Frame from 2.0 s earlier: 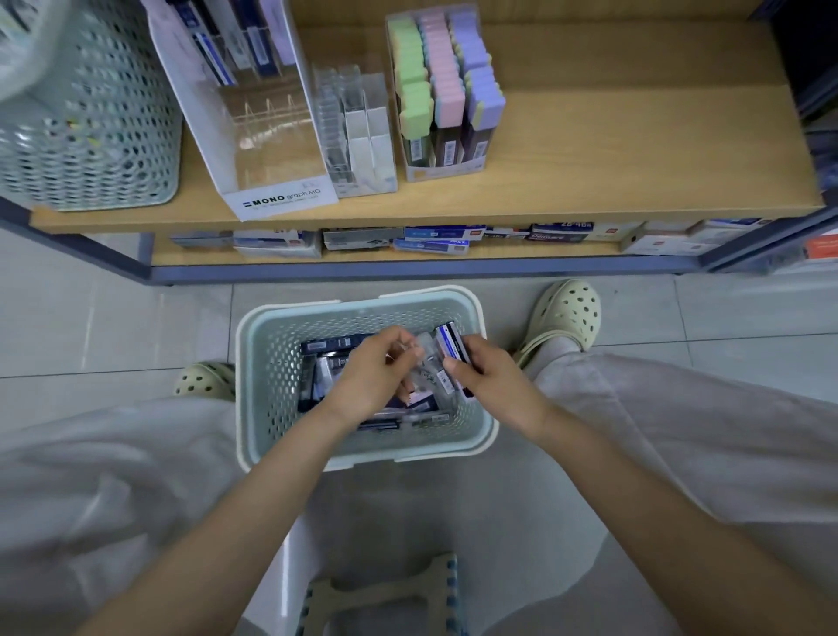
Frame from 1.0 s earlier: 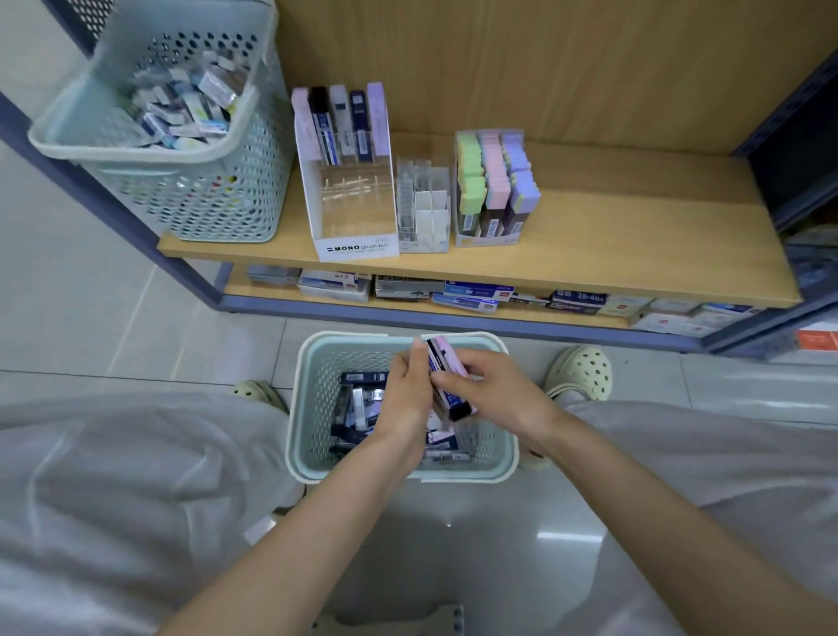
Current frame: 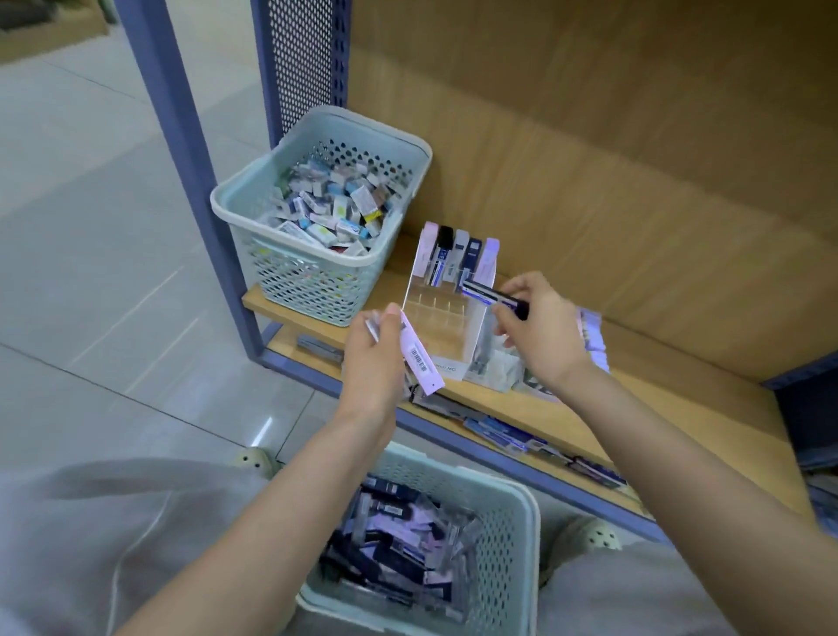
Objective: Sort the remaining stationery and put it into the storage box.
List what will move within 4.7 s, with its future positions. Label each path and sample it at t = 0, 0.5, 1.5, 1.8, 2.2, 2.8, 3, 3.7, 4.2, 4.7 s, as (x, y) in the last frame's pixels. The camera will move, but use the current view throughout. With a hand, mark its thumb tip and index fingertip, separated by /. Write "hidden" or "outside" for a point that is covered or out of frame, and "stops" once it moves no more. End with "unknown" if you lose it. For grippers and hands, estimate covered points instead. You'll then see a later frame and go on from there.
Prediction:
black and blue striped lead case: (495, 298) (477, 265) (465, 265) (474, 256) stops
pink lead case: (419, 357) (405, 329) (413, 333) (403, 323) (445, 286) (431, 280) (442, 284) (434, 234) (424, 251) (430, 245)
clear lead case: (373, 330) (365, 305) (374, 312) (365, 307) (376, 285) (386, 247) (407, 243) (367, 210) (389, 228) (415, 235)
clear lead case: hidden hidden hidden hidden hidden (375, 245) (396, 240) (357, 207) (368, 212) (392, 222)
left hand: (390, 300)/(399, 326) (378, 278)/(384, 305) (391, 287)/(400, 302) (381, 284)/(393, 294) (395, 259)/(410, 264) (420, 243)/(417, 227) (439, 247)/(438, 231) (367, 190)/(381, 186) (385, 198)/(394, 197) (414, 206)/(430, 206)
right hand: (498, 304)/(500, 291) (502, 256)/(482, 243) (473, 240)/(469, 226) (400, 335)/(405, 330) (451, 300)/(436, 282) (435, 297)/(434, 269) (429, 291)/(437, 245) (435, 225)/(436, 212) (435, 229)/(430, 227) (412, 253)/(417, 235)

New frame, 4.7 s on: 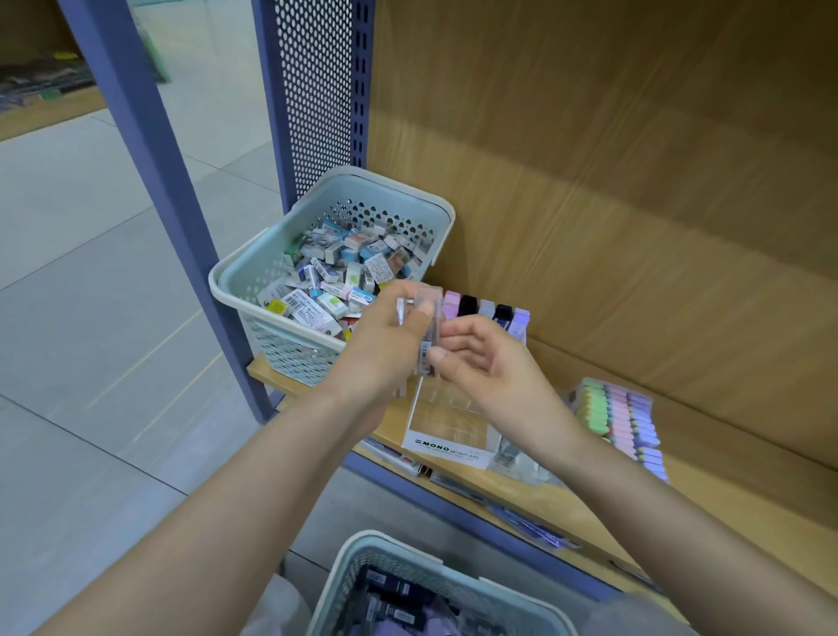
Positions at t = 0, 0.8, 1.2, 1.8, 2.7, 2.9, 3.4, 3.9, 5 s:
clear lead case: (428, 330) (586, 384) (539, 409) (530, 412) hidden hidden hidden hidden hidden
clear lead case: (401, 315) (476, 344) (502, 357) (506, 373) (597, 421) (556, 412) (532, 414) hidden hidden
left hand: (427, 295)/(445, 298) (485, 342)/(484, 350) (496, 361)/(497, 368) (503, 375)/(506, 380) (507, 440)/(527, 427) (471, 465)/(509, 438) (489, 446)/(529, 419) (460, 507)/(497, 483) outside/(408, 621)
right hand: (424, 352)/(430, 330) (600, 368)/(607, 363) (544, 403)/(545, 398) (540, 395)/(537, 383) (620, 410)/(615, 401) (564, 409)/(562, 401) (539, 407)/(540, 392) (553, 530)/(541, 492) outside/(457, 617)

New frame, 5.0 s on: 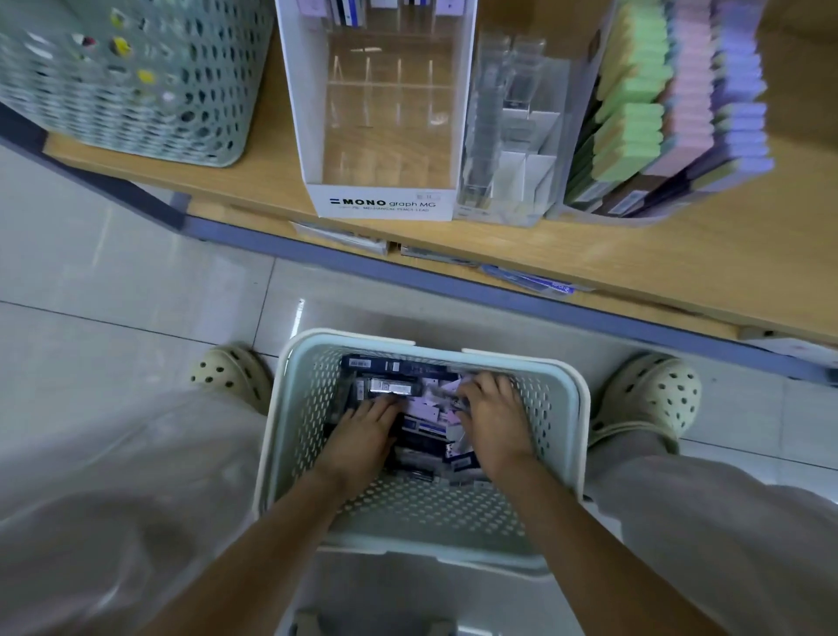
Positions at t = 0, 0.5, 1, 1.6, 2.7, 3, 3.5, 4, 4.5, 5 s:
lavender lead case: hidden hidden (436, 404) (607, 470) (594, 463) (592, 461) (588, 461) (594, 474) (552, 493) (559, 447)
clear lead case: hidden (461, 387) (462, 412) (631, 436) (614, 428) (615, 426) (609, 419) (626, 437) (519, 468) (327, 424)
clear lead case: hidden hidden hidden hidden hidden hidden hidden (486, 415) (476, 453) (196, 342)
left hand: (396, 426)/(406, 391) (402, 415)/(405, 394) (435, 422)/(436, 425) (486, 434)/(490, 418) (476, 403)/(482, 374) (472, 410)/(464, 379) (495, 410)/(483, 388) (493, 423)/(498, 416) (541, 454)/(533, 474) (397, 318)/(336, 395)
right hand: (454, 420)/(457, 380) (472, 396)/(470, 381) (452, 424)/(444, 416) (608, 444)/(615, 463) (599, 434)/(602, 451) (599, 430)/(598, 450) (596, 426)/(588, 441) (605, 446)/(597, 464) (535, 501)/(525, 497) (547, 431)/(556, 439)

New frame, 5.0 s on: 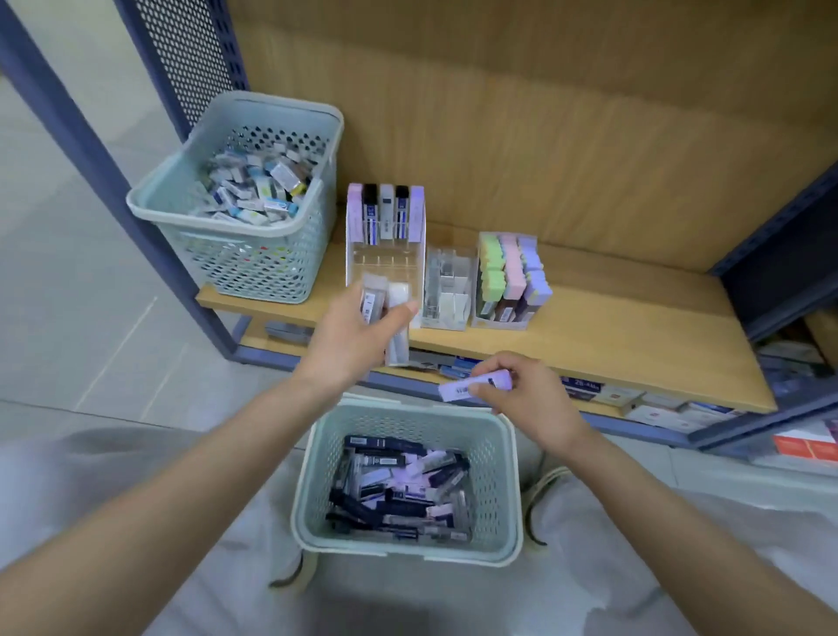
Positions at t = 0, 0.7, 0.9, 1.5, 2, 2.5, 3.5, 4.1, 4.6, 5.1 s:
lavender lead case: (474, 386) (378, 193) (365, 196) (358, 209) (357, 212) stops
clear lead case: (398, 324) (307, 191) (295, 178) (291, 178) (339, 201) (417, 242) (447, 271) hidden hidden hidden
clear lead case: (373, 300) (279, 169) (264, 157) (262, 157) (306, 179) (376, 205) (405, 205) (416, 219) (463, 233) (451, 268)
left hand: (415, 296)/(403, 311) (320, 163)/(298, 173) (305, 147)/(296, 160) (294, 146)/(285, 159) (337, 183)/(328, 187) (397, 210)/(395, 214) (413, 210)/(412, 204) (424, 224)/(418, 223) (390, 219)/(385, 217) (386, 207)/(393, 209)
right hand: (469, 383)/(471, 378) (391, 184)/(385, 178) (378, 177)/(371, 175) (374, 198)/(361, 195) (345, 208)/(339, 201) (405, 249)/(409, 215) (455, 257)/(448, 252) (448, 194)/(429, 208) (480, 222)/(478, 216) (457, 256)/(451, 259)

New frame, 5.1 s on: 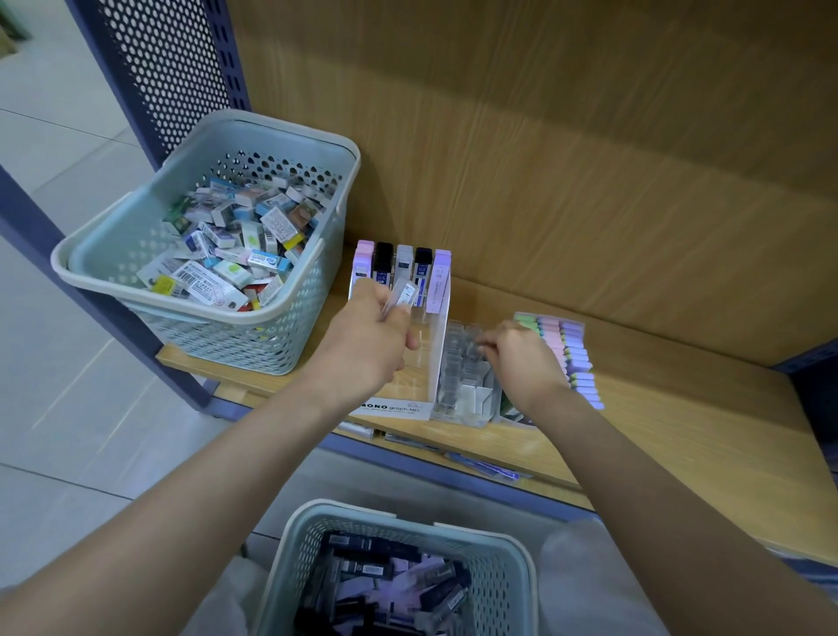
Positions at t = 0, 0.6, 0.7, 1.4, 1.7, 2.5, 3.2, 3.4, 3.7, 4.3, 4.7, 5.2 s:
clear lead case: (398, 299) (444, 336) (435, 346) (528, 389) (486, 373) (472, 380) (463, 396) hidden hidden hidden hidden hidden
left hand: (400, 296)/(410, 303) (430, 337)/(440, 342) (439, 349)/(454, 350) (466, 373)/(478, 359) (434, 397)/(467, 368) (420, 411)/(463, 373) (431, 406)/(464, 365) (410, 448)/(439, 422) (369, 573)/(386, 540) (359, 584)/(375, 545) (359, 591)/(367, 553) (400, 566)/(403, 589)
right hand: (484, 339)/(474, 339) (474, 310)/(458, 301) (459, 339)/(445, 328) (527, 371)/(521, 367) (494, 368)/(494, 357) (478, 367)/(476, 359) (496, 411)/(476, 379) (502, 468)/(489, 436) (455, 593)/(436, 556) (427, 588)/(416, 555) (427, 589)/(424, 579) (423, 572)/(430, 570)

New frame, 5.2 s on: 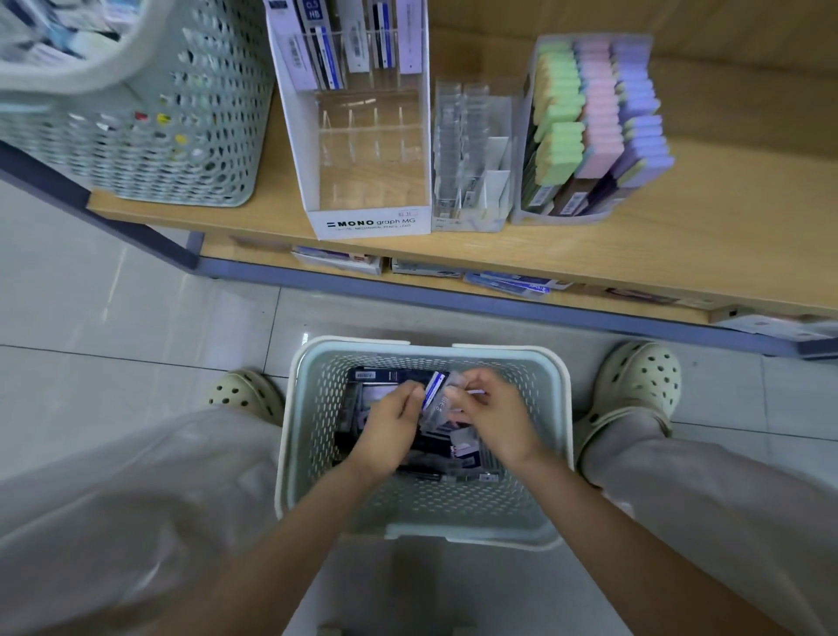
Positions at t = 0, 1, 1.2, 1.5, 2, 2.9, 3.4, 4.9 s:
black and blue striped lead case: (433, 389) (594, 452) (594, 451) (596, 446) (577, 452) (569, 405) (441, 203) (386, 134)
clear lead case: (443, 403) (592, 448) (592, 447) (592, 442) (575, 450) (583, 437) (609, 241) hidden
bunch of clear lead cases: hidden (487, 413) (487, 413) (484, 426) (502, 434) (527, 409) (362, 211) (329, 146)
left hand: (422, 389)/(428, 408) (492, 427)/(478, 415) (494, 426)/(482, 426) (485, 430)/(479, 445) (496, 413)/(500, 424) (563, 422)/(546, 422) (417, 207)/(401, 231) (372, 137)/(357, 160)
right hand: (446, 392)/(452, 389) (580, 425)/(594, 429) (578, 423)/(593, 425) (584, 418)/(592, 417) (570, 424)/(570, 420) (587, 405)/(576, 403) (615, 208)/(658, 210) (437, 28)/(417, 93)

